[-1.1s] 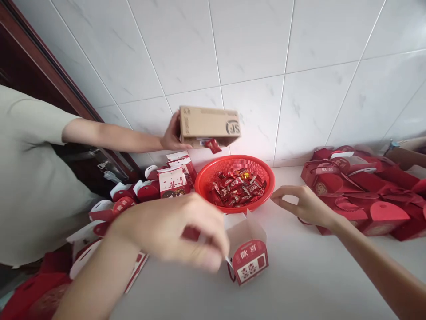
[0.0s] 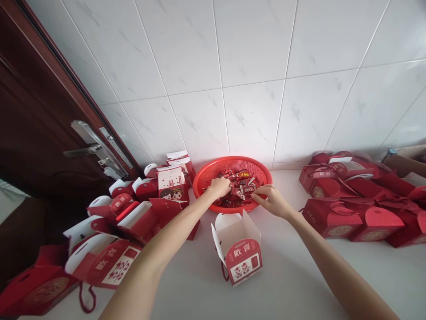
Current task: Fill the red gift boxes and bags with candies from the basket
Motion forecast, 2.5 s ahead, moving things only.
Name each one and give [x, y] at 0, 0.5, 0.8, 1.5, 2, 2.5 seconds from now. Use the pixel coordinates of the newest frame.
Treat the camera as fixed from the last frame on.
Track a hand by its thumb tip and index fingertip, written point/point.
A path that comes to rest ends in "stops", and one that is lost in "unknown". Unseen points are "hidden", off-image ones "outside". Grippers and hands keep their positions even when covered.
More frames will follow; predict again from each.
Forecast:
left hand: [229, 189]/[229, 190] [234, 175]/[233, 183] [236, 180]/[237, 186] [235, 188]/[239, 182] [229, 184]/[230, 183] [227, 209]/[230, 207]
right hand: [250, 194]/[254, 204] [251, 193]/[247, 193] [236, 188]/[235, 180] [239, 191]/[236, 189] [242, 186]/[239, 185] [247, 174]/[250, 177]

